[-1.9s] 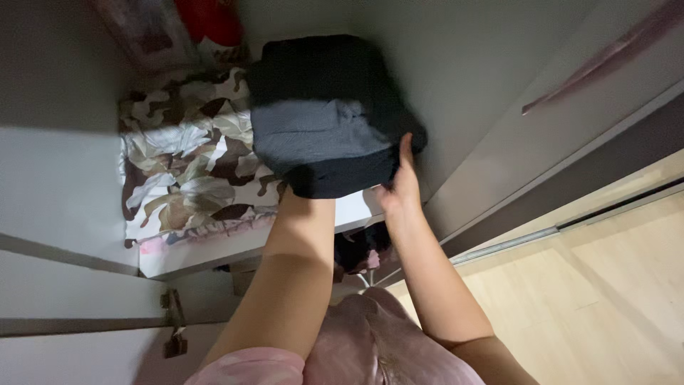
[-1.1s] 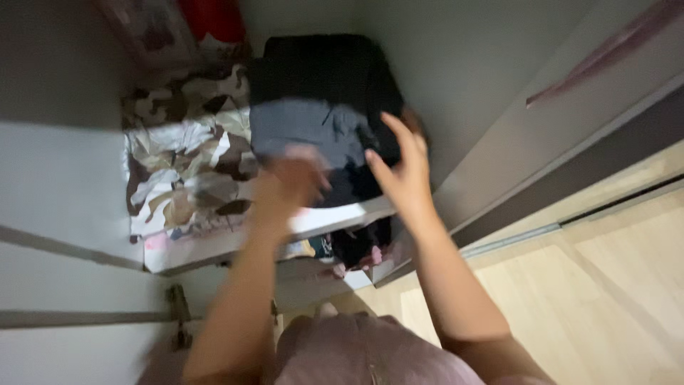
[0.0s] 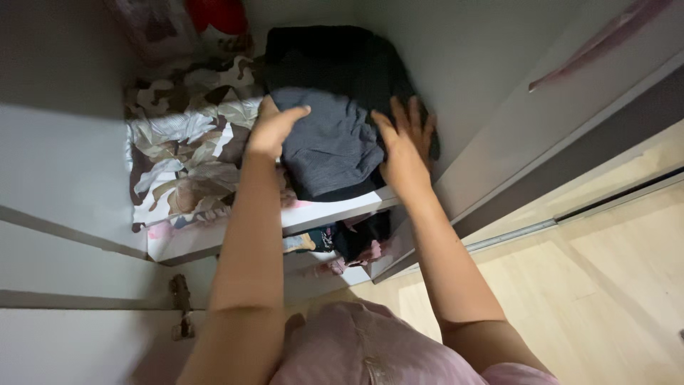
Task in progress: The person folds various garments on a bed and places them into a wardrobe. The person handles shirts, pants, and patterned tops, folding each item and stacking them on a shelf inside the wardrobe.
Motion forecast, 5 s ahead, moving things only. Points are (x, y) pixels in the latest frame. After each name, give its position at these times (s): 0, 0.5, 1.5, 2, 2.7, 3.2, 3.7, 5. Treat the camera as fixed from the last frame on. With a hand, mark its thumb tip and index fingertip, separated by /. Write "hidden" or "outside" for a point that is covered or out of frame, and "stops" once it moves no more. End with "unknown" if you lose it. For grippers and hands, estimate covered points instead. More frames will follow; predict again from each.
folded dark gray garments: (337, 112) (326, 120) (431, 85) stops
left hand: (308, 113)/(281, 96) (281, 72)/(253, 72) (406, 272)/(419, 231) outside outside unknown
right hand: (384, 158)/(374, 113) (339, 137)/(349, 104) (414, 273)/(434, 233) outside unknown

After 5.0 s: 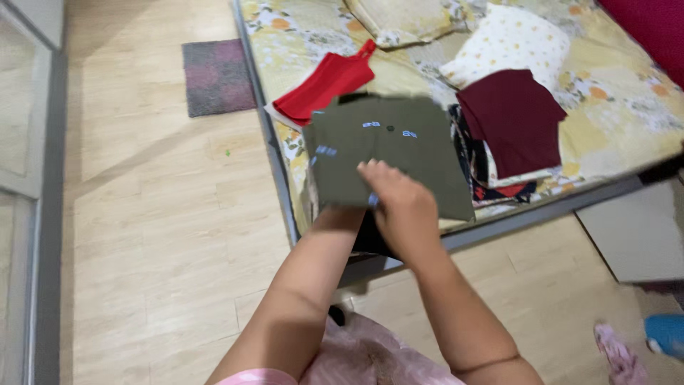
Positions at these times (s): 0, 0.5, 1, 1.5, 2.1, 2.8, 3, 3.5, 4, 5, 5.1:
folded olive shirt with checkered garment: (385, 155) (158, 218) outside outside hidden hidden hidden hidden hidden hidden hidden
left hand: (344, 132)/(366, 123) (5, 252)/(27, 213) outside unknown
right hand: (380, 202)/(360, 165) (213, 350)/(203, 334) outside unknown

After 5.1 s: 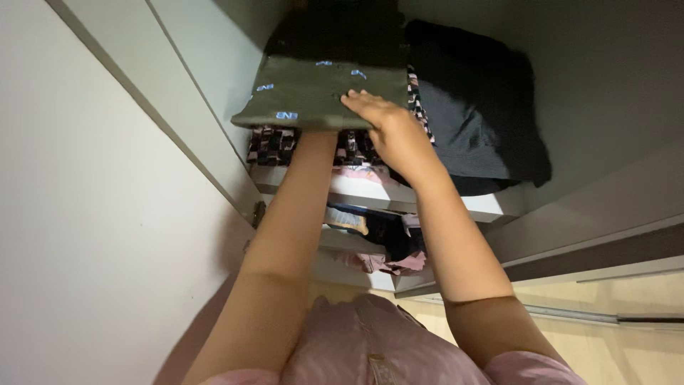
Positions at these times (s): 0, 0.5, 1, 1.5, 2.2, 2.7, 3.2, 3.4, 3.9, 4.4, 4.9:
folded olive shirt with checkered garment: (326, 70) (335, 79) (336, 96) (336, 101) (343, 105) stops
left hand: (297, 73)/(325, 55) (273, 77)/(300, 57) (255, 140)/(274, 129) (279, 154)/(270, 152) (355, 119)/(356, 100) (398, 123)/(382, 95) outside outside outside outside unknown
right hand: (375, 130)/(345, 99) (377, 154)/(350, 126) (373, 167)/(350, 136) (373, 174)/(365, 129) (417, 166)/(409, 138) (433, 225)/(438, 202) outside outside outside unknown

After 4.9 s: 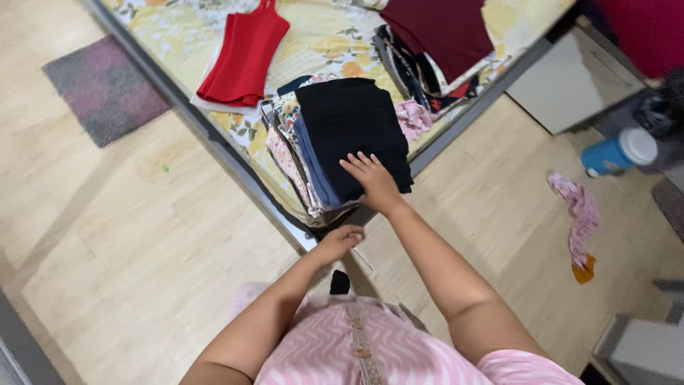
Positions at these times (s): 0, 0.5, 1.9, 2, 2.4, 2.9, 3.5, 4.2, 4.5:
folded black and blue garments: (351, 134) (333, 109) outside outside hidden hidden hidden hidden hidden
left hand: (359, 238)/(363, 231) (332, 132)/(345, 122) outside unknown
right hand: (362, 196)/(343, 161) (353, 130)/(348, 109) outside outside unknown

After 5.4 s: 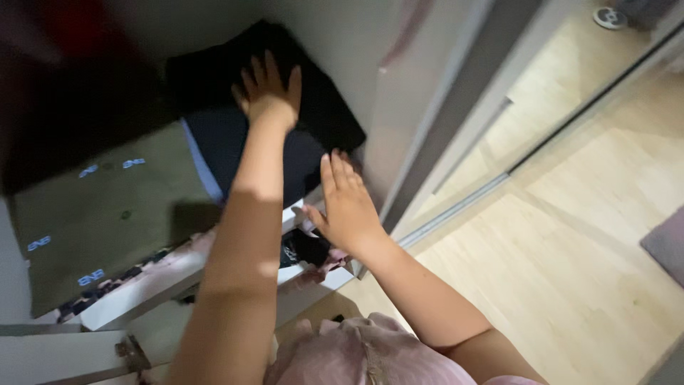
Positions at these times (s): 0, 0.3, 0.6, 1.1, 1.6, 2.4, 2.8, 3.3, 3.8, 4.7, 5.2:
folded beige garment: hidden hidden outside outside outside outside outside outside outside (277, 266) (294, 270)
left hand: (297, 71)/(266, 51) (377, 219)/(359, 178) (470, 344)/(490, 304) outside outside outside outside outside outside (283, 298)/(292, 289) (304, 259)/(309, 256)
right hand: (307, 208)/(330, 155) (370, 275)/(400, 227) (447, 361)/(498, 325) outside outside outside outside outside outside (268, 261)/(262, 251) (252, 242)/(255, 230)

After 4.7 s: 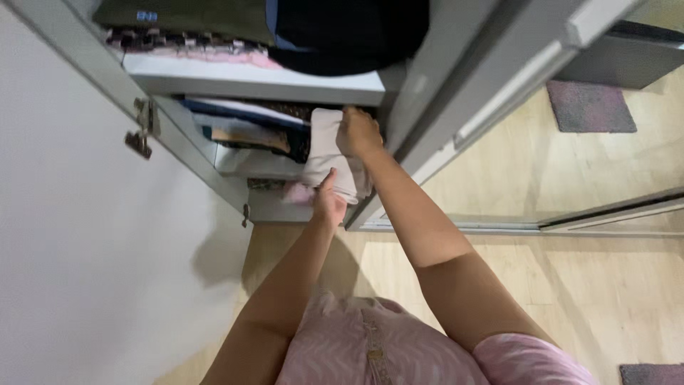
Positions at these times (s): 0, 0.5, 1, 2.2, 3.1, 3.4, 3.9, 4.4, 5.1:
left hand: (334, 172)/(342, 172) (355, 165)/(361, 165) (349, 167)/(366, 170) outside/(535, 382) outside outside outside outside outside
right hand: (346, 126)/(344, 117) (335, 114)/(339, 109) (330, 120)/(339, 116) (479, 336)/(543, 362) outside outside outside outside outside

